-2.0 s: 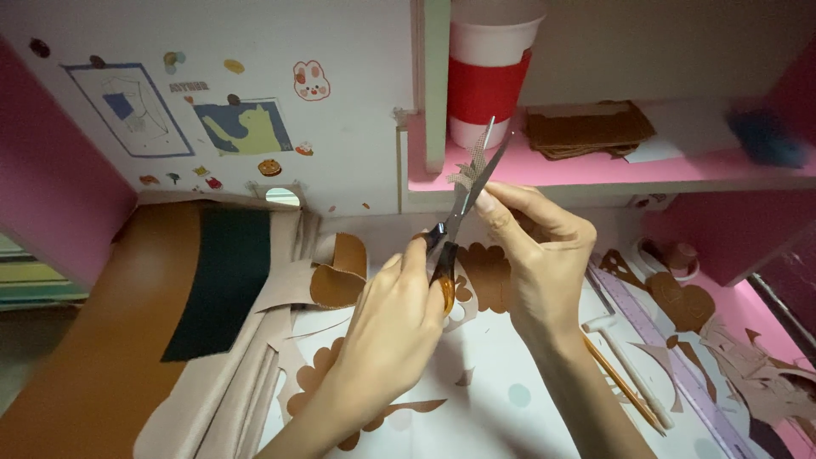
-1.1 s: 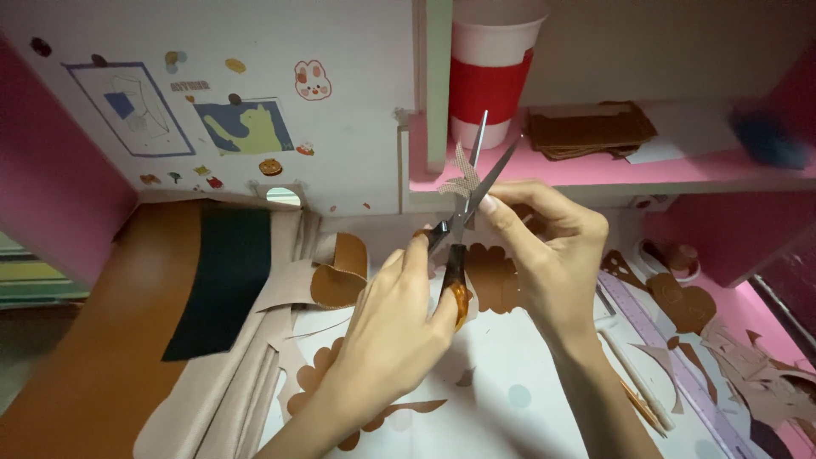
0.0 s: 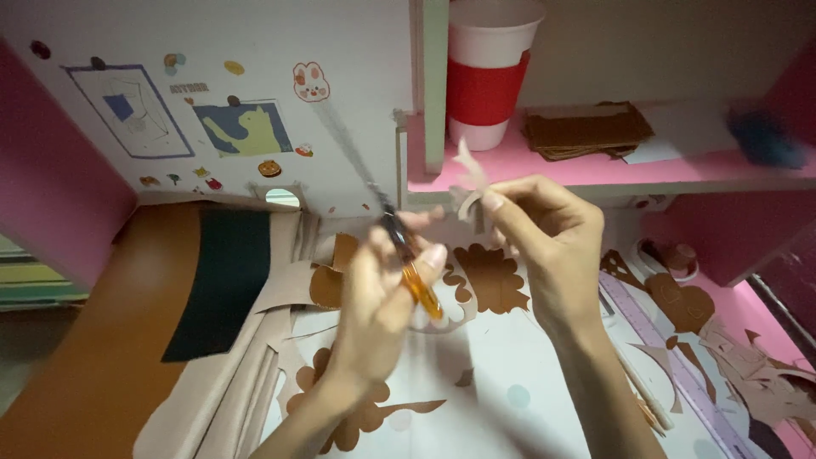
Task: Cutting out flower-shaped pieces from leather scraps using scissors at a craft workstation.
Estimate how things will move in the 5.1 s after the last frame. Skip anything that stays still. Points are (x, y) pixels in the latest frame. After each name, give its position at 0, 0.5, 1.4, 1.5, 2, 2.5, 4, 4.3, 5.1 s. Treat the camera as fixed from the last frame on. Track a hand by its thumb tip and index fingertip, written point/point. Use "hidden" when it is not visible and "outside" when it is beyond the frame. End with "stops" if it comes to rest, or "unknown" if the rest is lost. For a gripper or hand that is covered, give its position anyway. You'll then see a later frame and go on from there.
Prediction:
orange-handled scissors: (389, 217) (373, 213) (324, 200) (326, 202) (460, 237) (473, 230) stops
small spiky branch-shaped leather cutout: (469, 186) (429, 222) (433, 223) (433, 220) (510, 165) (508, 167) (508, 175) (508, 176) (501, 189)
left hand: (438, 256)/(438, 224) (434, 249)/(413, 240) (418, 233)/(410, 237) (416, 234)/(404, 236) (458, 293)/(465, 273) (449, 288)/(449, 267) (434, 283)/(441, 244) (438, 282)/(437, 237) (441, 285)/(442, 254)
right hand: (487, 194)/(481, 206) (448, 233)/(450, 245) (434, 249)/(441, 236) (439, 240)/(445, 242) (517, 184)/(514, 192) (521, 189)/(527, 197) (518, 194)/(534, 205) (520, 196)/(538, 205) (507, 205)/(511, 211)

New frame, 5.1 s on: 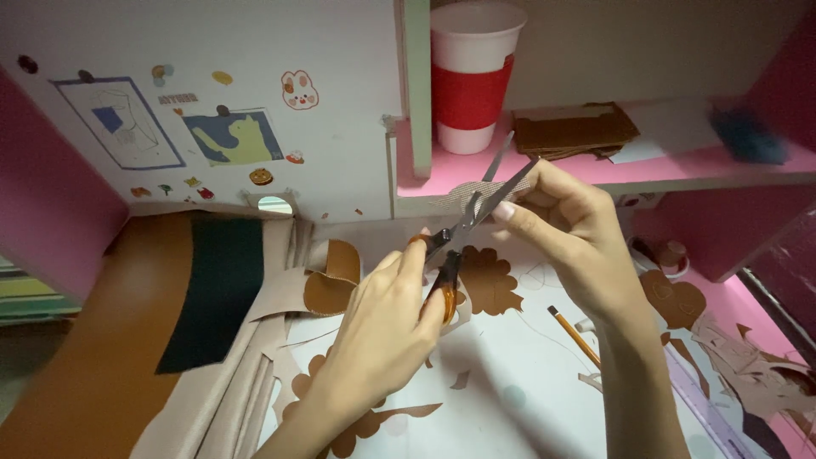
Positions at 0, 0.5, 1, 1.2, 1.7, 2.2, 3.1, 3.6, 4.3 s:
small spiky branch-shaped leather cutout: (487, 193) (484, 202) (483, 208) (483, 212) (485, 218) (487, 225) (481, 217) (477, 180) (473, 181)
left hand: (432, 288)/(433, 258) (419, 285)/(425, 243) (436, 291)/(420, 238) (433, 290)/(421, 250) (438, 299)/(418, 240) (429, 289)/(419, 245) (435, 295)/(430, 254) (440, 297)/(432, 257) (435, 286)/(433, 241)
right hand: (494, 208)/(497, 214) (501, 210)/(503, 218) (493, 218)/(484, 220) (498, 223)/(489, 227) (508, 232)/(497, 230) (514, 233)/(506, 232) (508, 221)/(506, 230) (506, 189)/(503, 191) (501, 188)/(500, 197)

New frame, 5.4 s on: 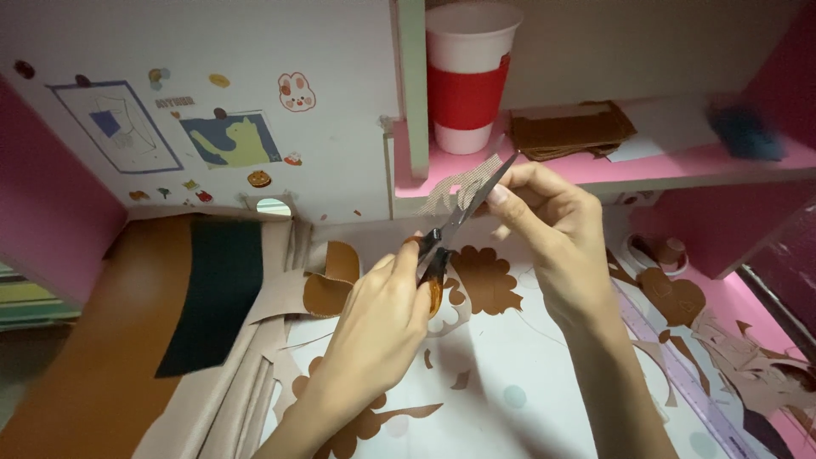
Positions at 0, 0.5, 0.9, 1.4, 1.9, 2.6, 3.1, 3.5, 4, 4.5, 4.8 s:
orange-handled scissors: (449, 229) (448, 229) (450, 229) (449, 227) (446, 230) (329, 246) (303, 212) (378, 234) (381, 231) (411, 230) (416, 264)
small spiky branch-shaped leather cutout: (464, 185) (462, 182) (455, 179) (452, 186) (439, 194) (466, 171) (413, 223) (415, 239) (424, 245) (463, 180) (471, 166)
left hand: (417, 282)/(422, 244) (413, 285)/(428, 276) (412, 287)/(422, 289) (432, 290)/(432, 282) (426, 284)/(433, 283) (402, 259)/(389, 241) (399, 236)/(376, 238) (417, 243)/(398, 248) (415, 251)/(399, 253) (450, 273)/(429, 267) (422, 321)/(399, 301)
right hand: (491, 190)/(486, 197) (490, 188)/(486, 191) (488, 190)/(487, 191) (474, 200)/(473, 206) (469, 200)/(471, 209) (485, 184)/(487, 191) (419, 236)/(421, 242) (422, 231)/(423, 251) (440, 222)/(445, 246) (491, 195)/(475, 193) (511, 184)/(499, 187)

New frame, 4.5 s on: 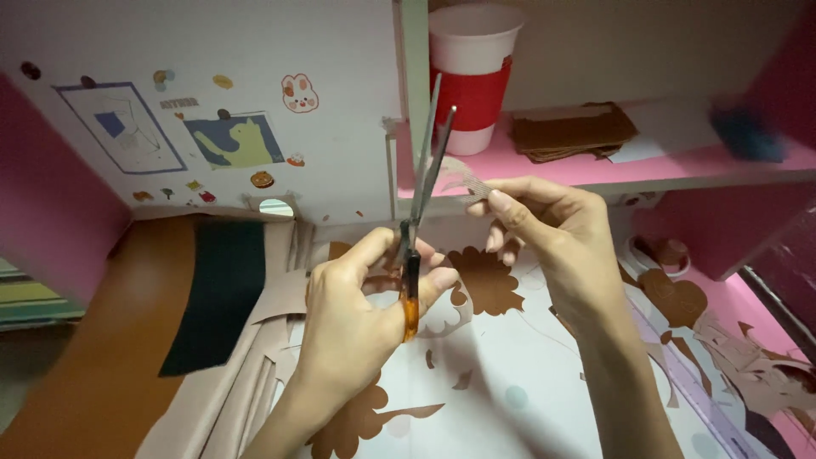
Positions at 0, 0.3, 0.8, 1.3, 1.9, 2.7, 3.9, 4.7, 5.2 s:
orange-handled scissors: (412, 232) (417, 266) (421, 257) (434, 246) (441, 245) (435, 230) stops
small spiky branch-shaped leather cutout: (464, 182) (472, 168) (462, 193) (437, 216) (436, 219) (429, 200) (489, 178) stops
left hand: (451, 274)/(430, 268) (423, 323)/(400, 303) (381, 323)/(358, 305) (394, 307)/(368, 291) (404, 304)/(386, 281) (418, 290)/(388, 248) (432, 295)/(387, 234) (417, 293)/(393, 233) (412, 289)/(394, 246)
right hand: (492, 197)/(476, 195) (512, 186)/(500, 189) (508, 194)/(498, 213) (497, 230)/(472, 229) (490, 234)/(472, 234) (471, 214)/(452, 224) (483, 218)/(467, 233) (482, 219)/(471, 243) (473, 217)/(461, 233)

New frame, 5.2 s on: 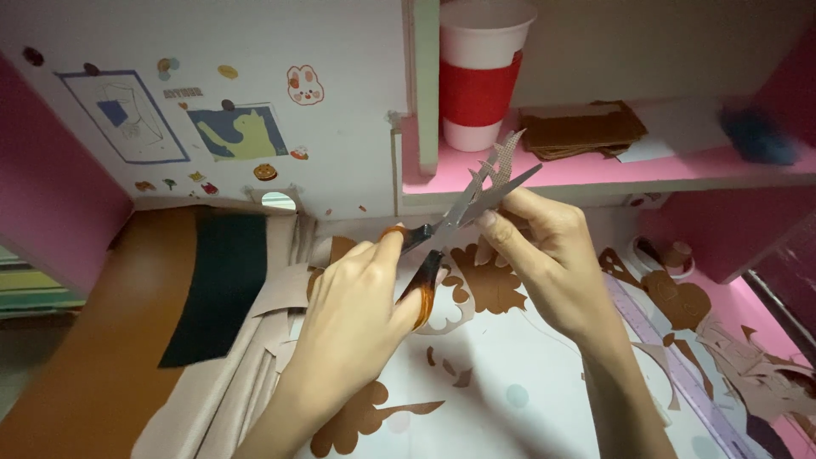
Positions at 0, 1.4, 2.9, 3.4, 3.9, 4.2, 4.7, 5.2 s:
orange-handled scissors: (444, 231) (443, 234) (373, 204) (364, 198) (362, 216) (381, 217) (523, 398) (598, 433)
small spiky branch-shaped leather cutout: (498, 170) (508, 174) (454, 214) (448, 227) (450, 214) (466, 214) (661, 246) (522, 389)
left hand: (415, 285)/(399, 242) (400, 286)/(397, 260) (432, 247)/(425, 245) (423, 238)/(422, 246) (432, 248)/(415, 249) (436, 251)/(425, 253) (496, 420)/(494, 421) (508, 410)/(507, 412)
right hand: (480, 214)/(467, 229) (495, 201)/(490, 209) (459, 224)/(453, 240) (468, 224)/(467, 223) (491, 189)/(448, 214) (463, 218)/(473, 228) (635, 252)/(631, 258) (520, 379)/(518, 384)

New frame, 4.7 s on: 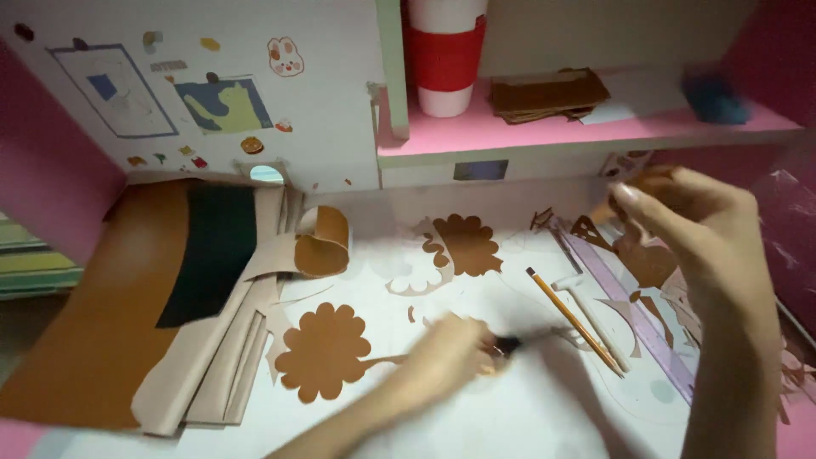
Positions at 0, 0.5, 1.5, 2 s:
orange-handled scissors: (516, 342) (583, 369) stops
small spiky branch-shaped leather cutout: (637, 189) (516, 334) (449, 360) (430, 347)
left hand: (492, 364)/(490, 366) (503, 352)/(502, 356) (448, 372)/(446, 383) (426, 354)/(425, 365)
right hand: (614, 195)/(612, 202) (514, 324)/(513, 331) (501, 335)/(501, 329) (590, 342)/(604, 349)

